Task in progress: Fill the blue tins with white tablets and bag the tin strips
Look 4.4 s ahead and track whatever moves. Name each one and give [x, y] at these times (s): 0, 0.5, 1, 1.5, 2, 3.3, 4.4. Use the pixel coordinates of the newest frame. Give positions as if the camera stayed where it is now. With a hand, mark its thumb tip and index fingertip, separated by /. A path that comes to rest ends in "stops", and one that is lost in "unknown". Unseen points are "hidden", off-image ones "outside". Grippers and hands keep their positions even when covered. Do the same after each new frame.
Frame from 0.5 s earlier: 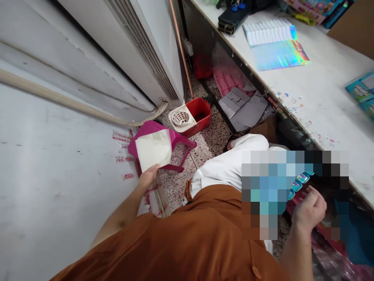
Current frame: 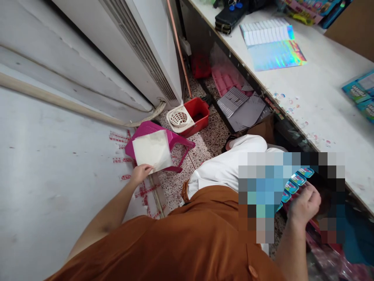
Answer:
strip of blue tins: [279, 191] [279, 191] [279, 191] [279, 191] [279, 191] [279, 191] [278, 200]
clear plastic bag: [151, 151] [147, 130] [278, 134] [289, 129] [360, 107] [308, 136] [299, 150]
left hand: [152, 168]/[152, 169] [150, 129]/[149, 138] [299, 137]/[290, 137] [350, 112]/[338, 116] outside [280, 147]/[291, 140] [307, 168]/[296, 152]

